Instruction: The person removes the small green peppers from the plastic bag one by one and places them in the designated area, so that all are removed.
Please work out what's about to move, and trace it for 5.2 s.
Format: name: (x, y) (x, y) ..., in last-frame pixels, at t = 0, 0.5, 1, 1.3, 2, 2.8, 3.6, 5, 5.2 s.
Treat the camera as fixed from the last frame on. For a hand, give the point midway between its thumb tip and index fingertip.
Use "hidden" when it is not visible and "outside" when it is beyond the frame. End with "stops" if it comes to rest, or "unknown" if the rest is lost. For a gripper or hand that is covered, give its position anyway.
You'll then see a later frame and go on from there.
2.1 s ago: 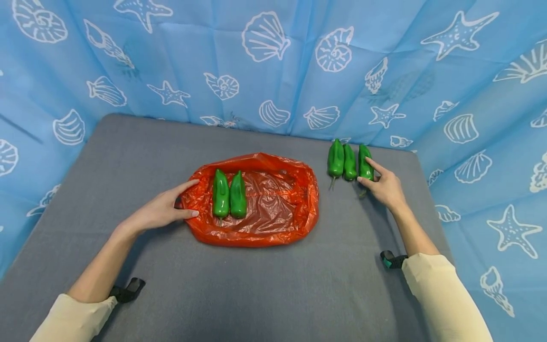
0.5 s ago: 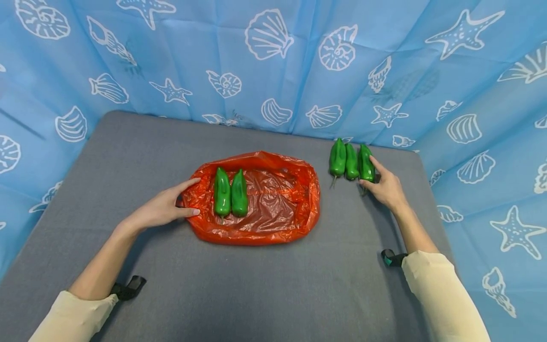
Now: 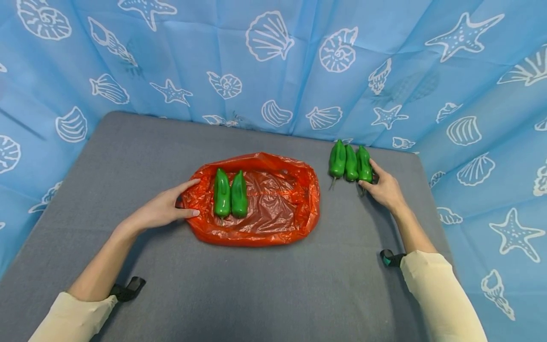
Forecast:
right hand: (371, 169) (371, 170) (376, 171) (378, 171) (370, 175) (352, 178) (331, 181) (292, 185) (284, 186)

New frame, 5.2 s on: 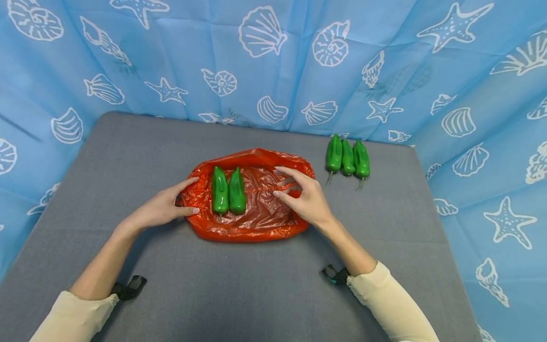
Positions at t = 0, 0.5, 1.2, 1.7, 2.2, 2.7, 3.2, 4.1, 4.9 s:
small green pepper: (237, 192) (237, 192) (237, 192) (237, 191) (237, 191) (237, 192) (239, 192) (252, 188) (262, 188)
right hand: (281, 181) (263, 185) (245, 193) (240, 194) (237, 196) (236, 198) (240, 196) (255, 193) (265, 193)

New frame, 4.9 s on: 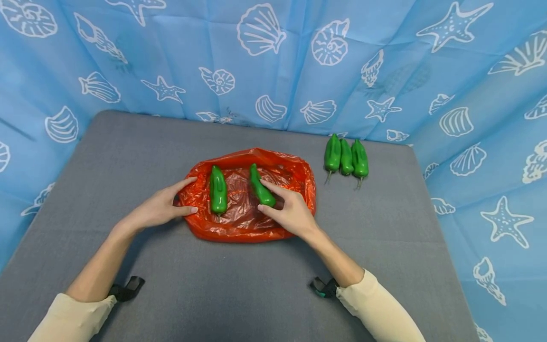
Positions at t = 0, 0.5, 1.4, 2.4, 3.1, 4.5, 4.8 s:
small green pepper: (261, 188) (274, 187) (306, 185) (331, 190) (340, 190) (338, 189) (334, 189)
right hand: (264, 193) (278, 193) (311, 191) (337, 196) (344, 196) stops

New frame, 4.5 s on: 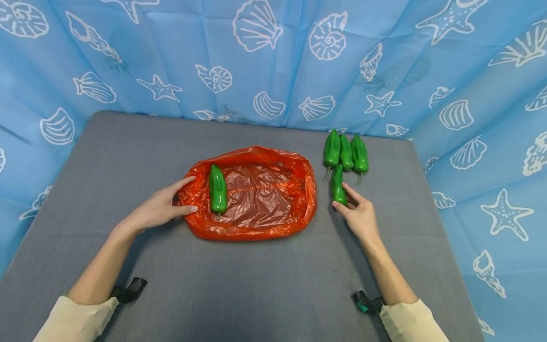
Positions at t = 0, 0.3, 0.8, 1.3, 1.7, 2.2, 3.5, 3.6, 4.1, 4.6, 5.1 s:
right hand: (343, 192) (342, 193) (344, 191) (338, 185) (320, 183) (298, 184) (253, 189) (250, 189) (239, 187) (226, 189) (219, 189)

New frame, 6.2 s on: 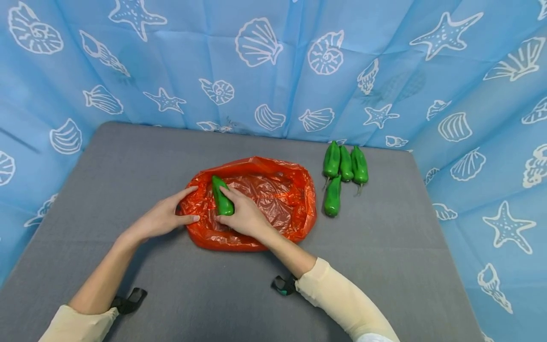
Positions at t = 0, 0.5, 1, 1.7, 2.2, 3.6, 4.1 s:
small green pepper: (222, 197) (227, 194) (234, 188) (251, 183) (264, 180) (310, 180) (325, 183)
right hand: (223, 200) (229, 199) (239, 195) (256, 190) (268, 188) (315, 187) (329, 187)

